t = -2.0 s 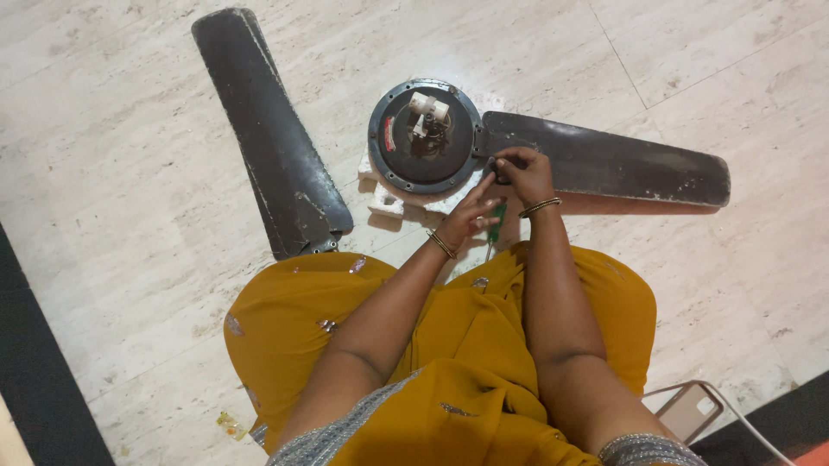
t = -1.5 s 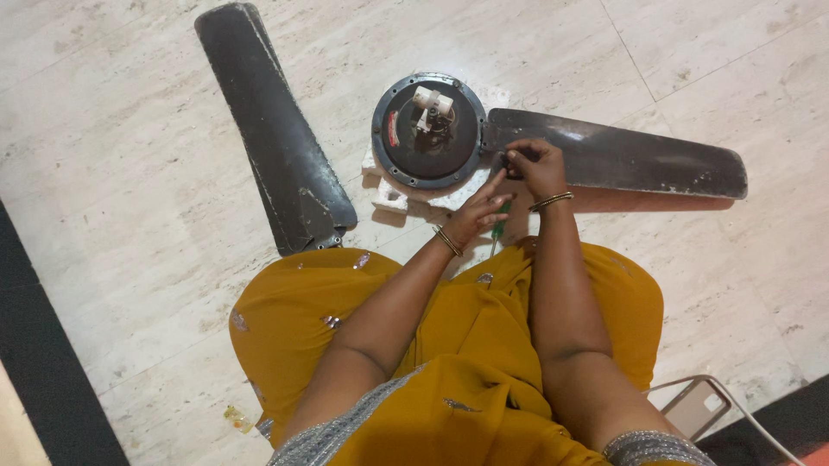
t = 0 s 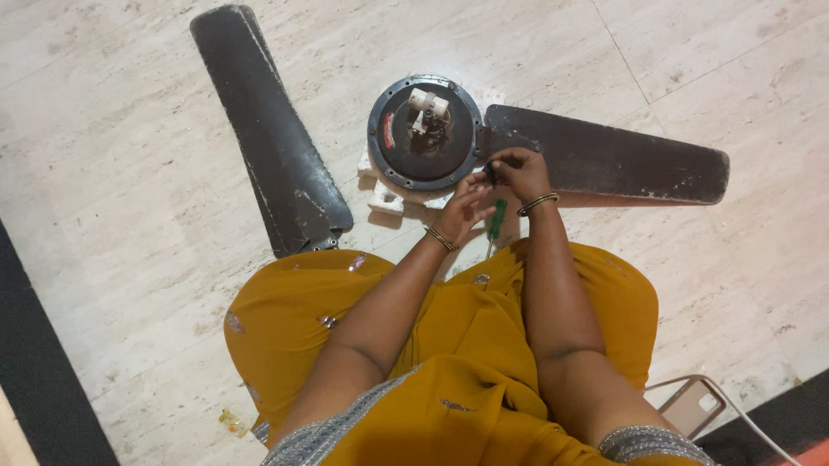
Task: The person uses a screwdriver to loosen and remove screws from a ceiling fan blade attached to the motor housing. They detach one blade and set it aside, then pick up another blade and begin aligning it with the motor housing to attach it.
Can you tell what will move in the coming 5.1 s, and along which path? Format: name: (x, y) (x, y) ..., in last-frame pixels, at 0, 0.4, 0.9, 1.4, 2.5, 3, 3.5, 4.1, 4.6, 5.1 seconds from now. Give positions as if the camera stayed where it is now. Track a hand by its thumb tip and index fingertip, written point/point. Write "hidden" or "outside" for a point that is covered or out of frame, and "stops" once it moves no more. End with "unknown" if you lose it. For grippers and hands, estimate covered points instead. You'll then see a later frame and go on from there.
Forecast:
left hand: (480, 188)/(485, 175) (479, 188)/(482, 178) (479, 189)/(481, 179) (481, 189)/(488, 177) (491, 185)/(495, 173) (493, 186)/(495, 172) (496, 186)/(495, 170) (499, 184)/(497, 167) (498, 184)/(502, 170) (498, 178)/(499, 157)
right hand: (494, 164)/(493, 159) (495, 164)/(493, 158) (494, 165)/(492, 160) (495, 166)/(493, 160) (494, 166)/(491, 159) (486, 133)/(484, 124) (492, 130)/(488, 123) (496, 126)/(494, 120) (488, 129)/(488, 122) (489, 118)/(484, 113)

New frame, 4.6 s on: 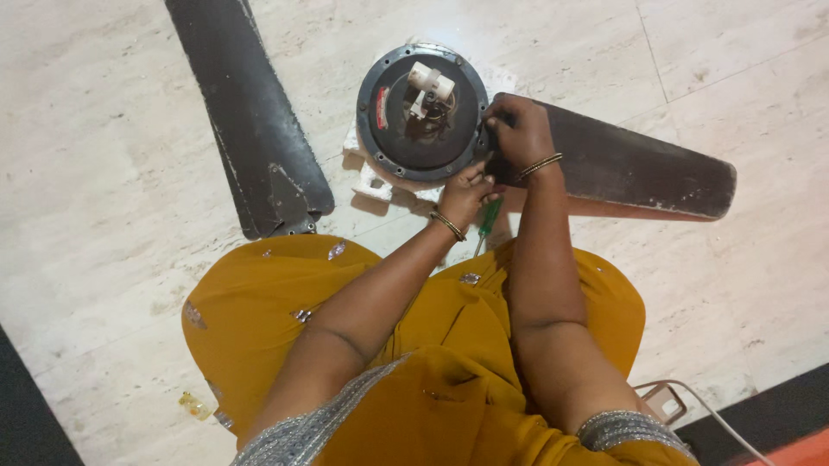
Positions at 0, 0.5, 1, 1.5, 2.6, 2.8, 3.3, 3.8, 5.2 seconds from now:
green-handled screwdriver: (487, 225) (487, 225) (487, 225) (487, 225) (487, 225) (487, 225) (487, 225) (487, 225) (526, 108)
left hand: (492, 179)/(497, 164) (493, 173)/(495, 150) (496, 177)/(493, 152) (484, 178)/(471, 157) (482, 186)/(481, 151) (481, 189)/(481, 146) stops
right hand: (490, 121)/(490, 114) (492, 110)/(487, 104) (489, 111)/(485, 105) (489, 108)/(490, 102) (488, 110)/(493, 103) (487, 110)/(493, 103) (511, 102)/(510, 94) (501, 201)/(520, 212) (566, 91)/(570, 84)

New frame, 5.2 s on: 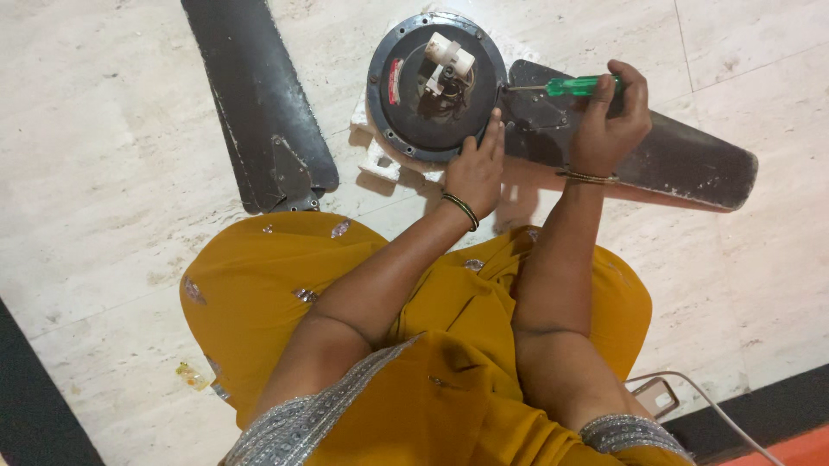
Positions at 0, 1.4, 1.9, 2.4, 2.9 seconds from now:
green-handled screwdriver: (560, 87) (541, 85) stops
right hand: (604, 72)/(607, 64) (537, 79)/(564, 59) (539, 80)/(566, 60) (539, 80)/(569, 67) (536, 80)/(567, 68)

